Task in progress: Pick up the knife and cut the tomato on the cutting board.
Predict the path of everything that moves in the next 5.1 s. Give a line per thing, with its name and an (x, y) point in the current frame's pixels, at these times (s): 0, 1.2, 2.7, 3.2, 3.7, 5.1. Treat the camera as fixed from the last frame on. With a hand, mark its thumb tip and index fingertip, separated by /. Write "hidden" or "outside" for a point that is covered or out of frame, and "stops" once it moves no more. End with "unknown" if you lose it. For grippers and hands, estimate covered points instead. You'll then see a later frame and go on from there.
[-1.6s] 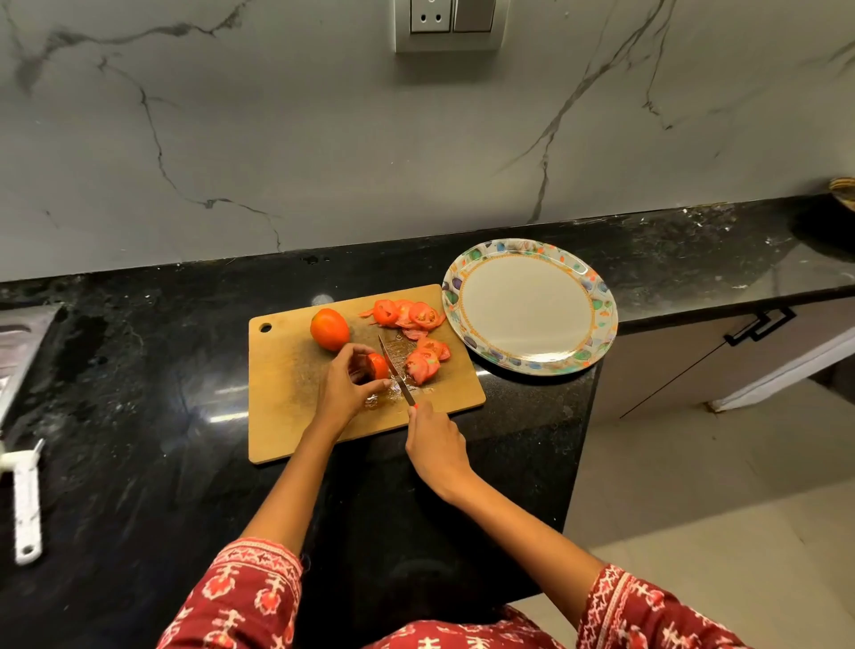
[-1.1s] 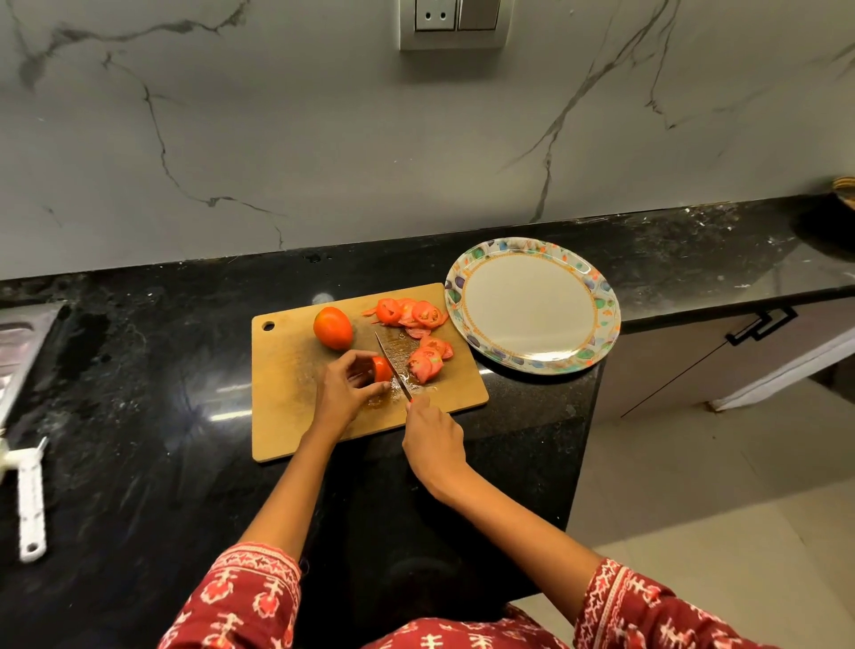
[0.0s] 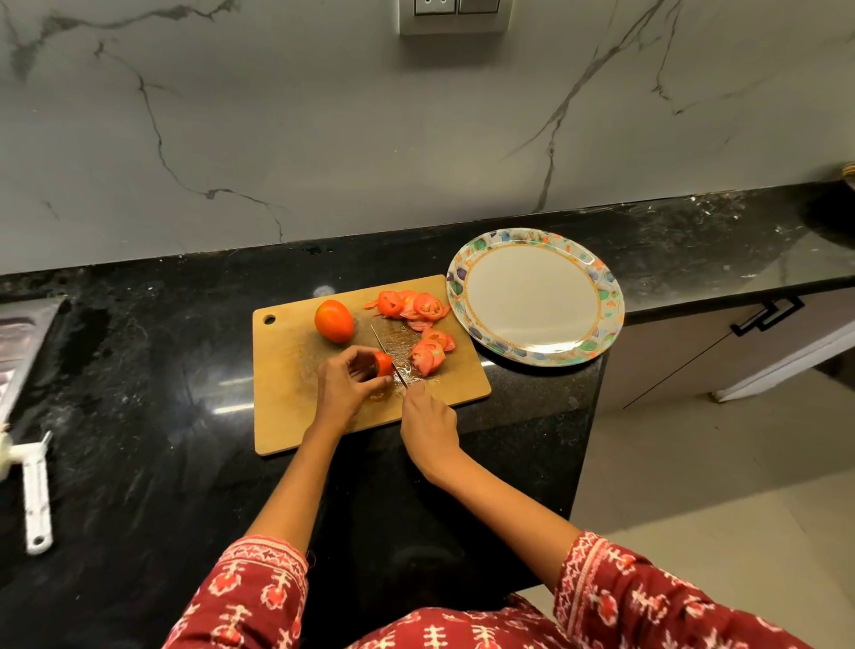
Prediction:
red-handled knife: (391, 364) (407, 372) (385, 360) (399, 383) (399, 372) (390, 369)
right hand: (413, 394)/(413, 389) (424, 406)/(427, 405) (412, 392)/(409, 390) (422, 415)/(422, 412) (412, 401)/(417, 401) (405, 399)/(410, 393)

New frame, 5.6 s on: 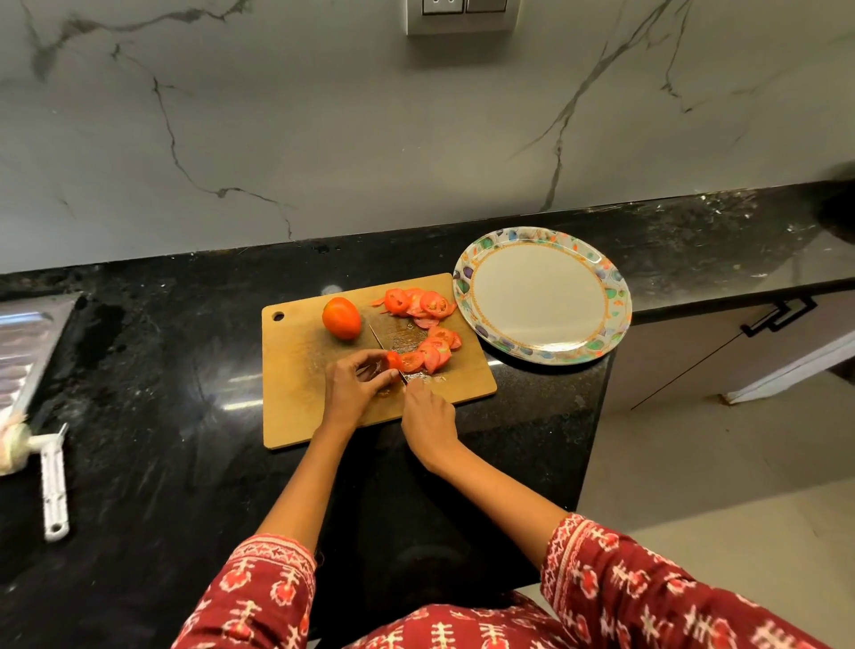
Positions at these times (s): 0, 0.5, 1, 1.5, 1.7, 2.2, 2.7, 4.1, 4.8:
red-handled knife: (391, 361) (404, 384) (404, 377) (412, 374) (414, 376) (412, 368) (424, 357) (414, 358) (416, 362)
right hand: (414, 388)/(414, 383) (425, 415)/(430, 411) (423, 410)/(427, 407) (436, 409)/(435, 403) (432, 409)/(435, 407) (420, 454)/(430, 436) (435, 386)/(439, 394) (426, 390)/(432, 393) (426, 393)/(433, 395)

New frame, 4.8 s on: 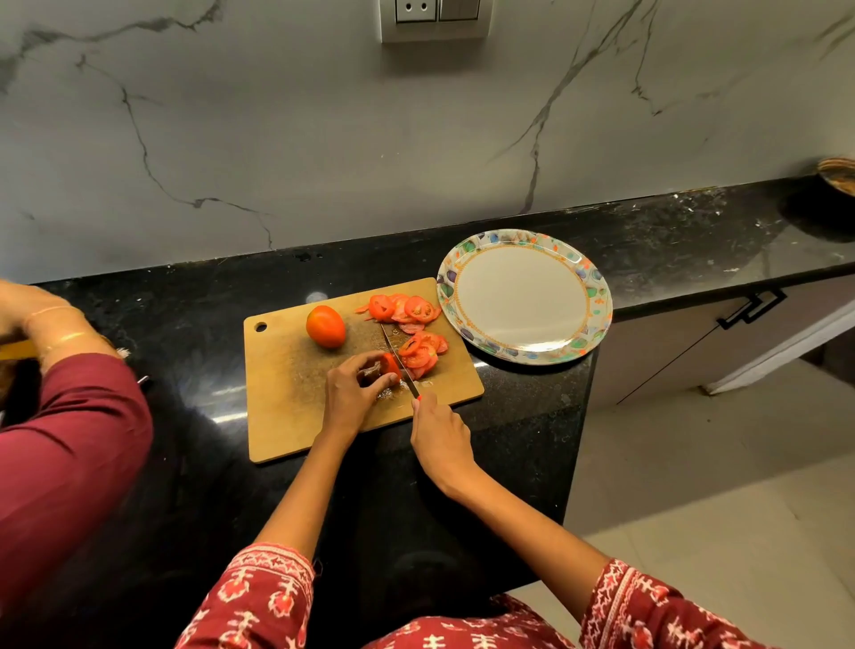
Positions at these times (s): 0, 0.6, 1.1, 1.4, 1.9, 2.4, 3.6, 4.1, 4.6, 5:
red-handled knife: (402, 368) (400, 366) (399, 363) (393, 363) (392, 371) (396, 382) stops
left hand: (395, 378)/(384, 352) (391, 378)/(384, 352) (393, 380)/(385, 356) (390, 378)/(381, 356) (389, 375)/(380, 347) (383, 374)/(378, 349) (393, 386)/(379, 365) (392, 385)/(381, 372) (389, 379)/(376, 353) (389, 379)/(375, 355)
right hand: (413, 399)/(420, 400) (412, 397)/(417, 395) (409, 394)/(416, 388) (404, 390)/(409, 393) (407, 403)/(412, 399) (414, 412)/(416, 409) (420, 469)/(426, 452) (422, 416)/(424, 413) (432, 413)/(433, 410) (424, 475)/(429, 450)

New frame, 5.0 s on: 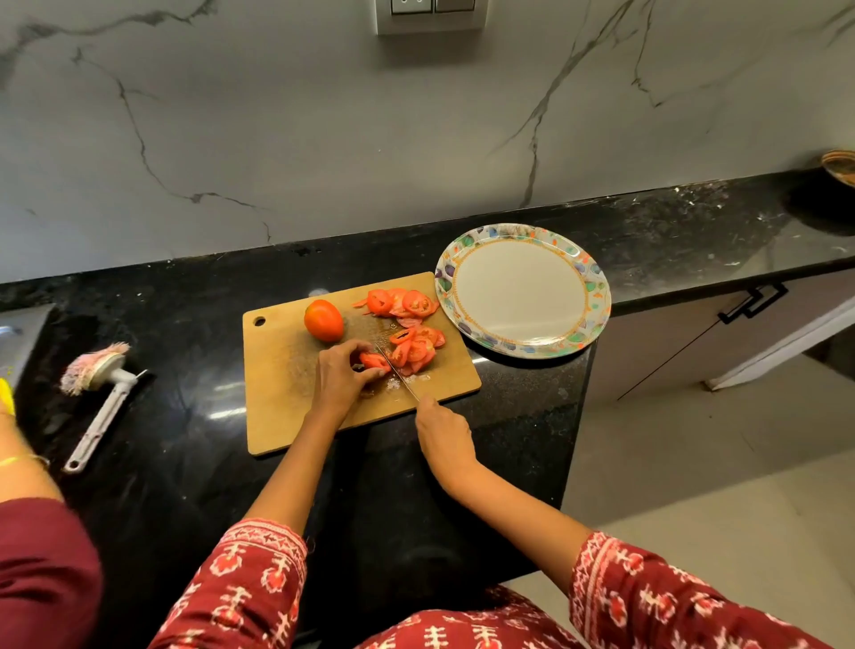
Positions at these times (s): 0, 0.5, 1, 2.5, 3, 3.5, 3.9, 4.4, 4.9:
red-handled knife: (399, 377) (405, 351) (409, 352) (395, 357) (404, 365) (393, 358) stops
right hand: (421, 468)/(425, 443) (417, 373)/(426, 382) (420, 380)/(420, 397) (402, 387)/(410, 384) (411, 397)/(418, 396) (400, 389)/(408, 389) stops

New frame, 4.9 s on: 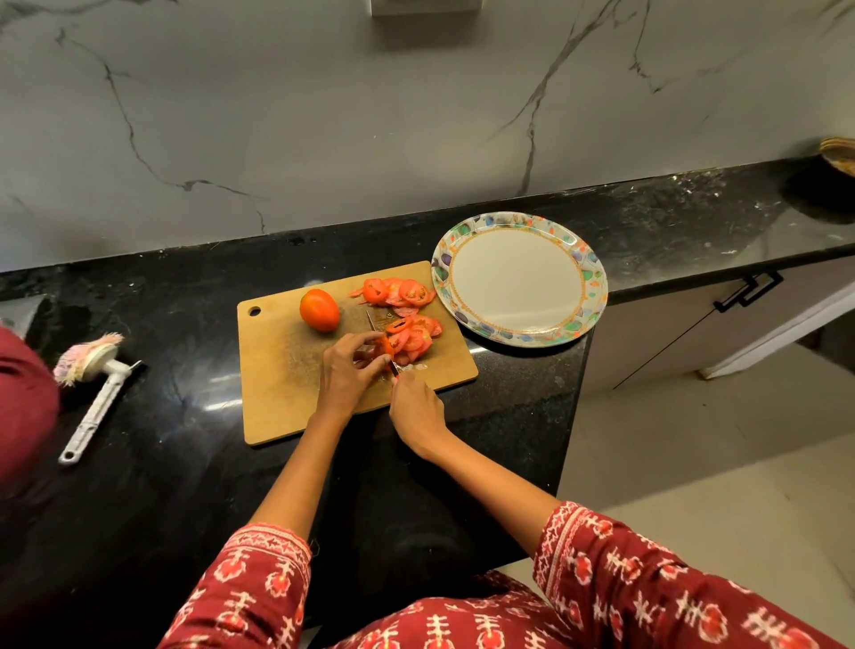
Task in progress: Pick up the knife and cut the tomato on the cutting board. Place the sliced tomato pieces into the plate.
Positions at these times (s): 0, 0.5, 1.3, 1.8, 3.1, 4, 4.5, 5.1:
red-handled knife: (385, 348) (383, 352) (386, 370) (398, 378) (422, 331) (525, 287) (574, 264) (454, 276)
white plate with colorful rim: (520, 278) (520, 278) (520, 278) (520, 278) (520, 278) (535, 261) (580, 246) (675, 227)
partly cut tomato: (383, 347) (380, 345) (366, 355) (370, 367) (380, 347) stops
left hand: (388, 360)/(382, 335) (386, 357)/(380, 335) (364, 365)/(361, 338) (365, 376)/(358, 365) (358, 357)/(341, 336) (497, 300)/(494, 308) (540, 284)/(549, 274) (270, 323)/(266, 307)
right hand: (397, 381)/(405, 376) (396, 381)/(400, 381) (410, 399)/(410, 395) (417, 431)/(424, 421) (438, 356)/(445, 365) (529, 313)/(540, 313) (576, 289)/(589, 293) (454, 315)/(458, 316)

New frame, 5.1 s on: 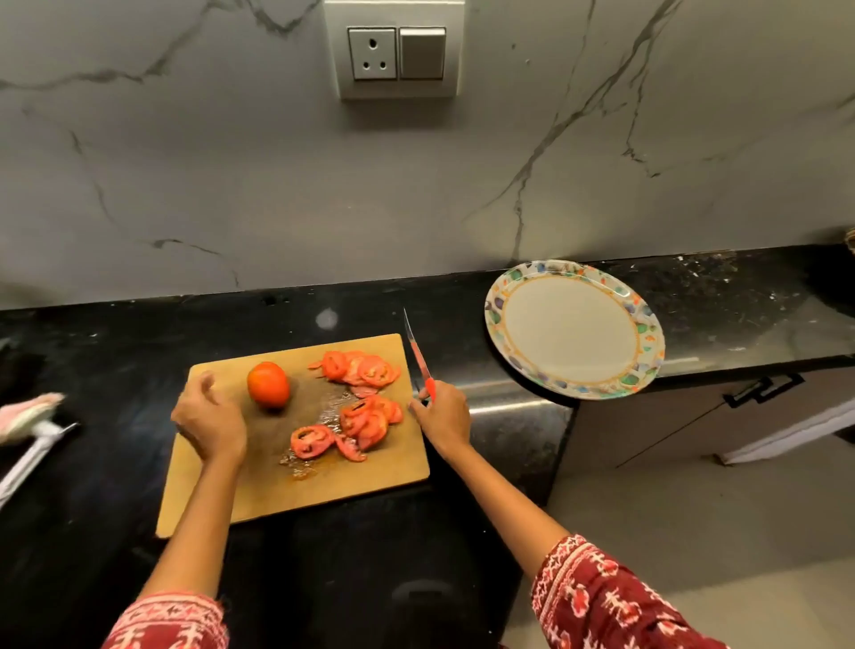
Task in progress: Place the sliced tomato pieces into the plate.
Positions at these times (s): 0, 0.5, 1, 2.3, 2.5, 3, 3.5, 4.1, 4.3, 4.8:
red-handled knife: (419, 357) (441, 350) (511, 338) (591, 348) (585, 365) (593, 321) (586, 291) (570, 268) (555, 271) (517, 269)
yellow cutting board: (297, 431) (328, 418) (400, 399) (482, 393) (478, 391) (495, 356) (505, 331) (513, 323) stops
whole tomato: (269, 385) (269, 385) (269, 385) (269, 385) (269, 385) (269, 385) (269, 385) (484, 286) (488, 294) (490, 305)
left hand: (208, 399)/(209, 380) (246, 410)/(217, 420) (326, 387)/(303, 400) (407, 395)/(380, 407) (411, 399)/(383, 408) (432, 366)/(402, 373) (443, 340)/(417, 346) (507, 285)/(468, 279) (506, 303)/(478, 285) (504, 320)/(486, 295)
right hand: (414, 401)/(420, 402) (428, 387)/(441, 389) (497, 373)/(510, 374) (591, 374)/(596, 389) (581, 390)/(589, 402) (589, 351)/(599, 357) (589, 324)/(598, 326) (570, 292)/(577, 307) (552, 291)/(561, 306) (529, 292)/(523, 308)

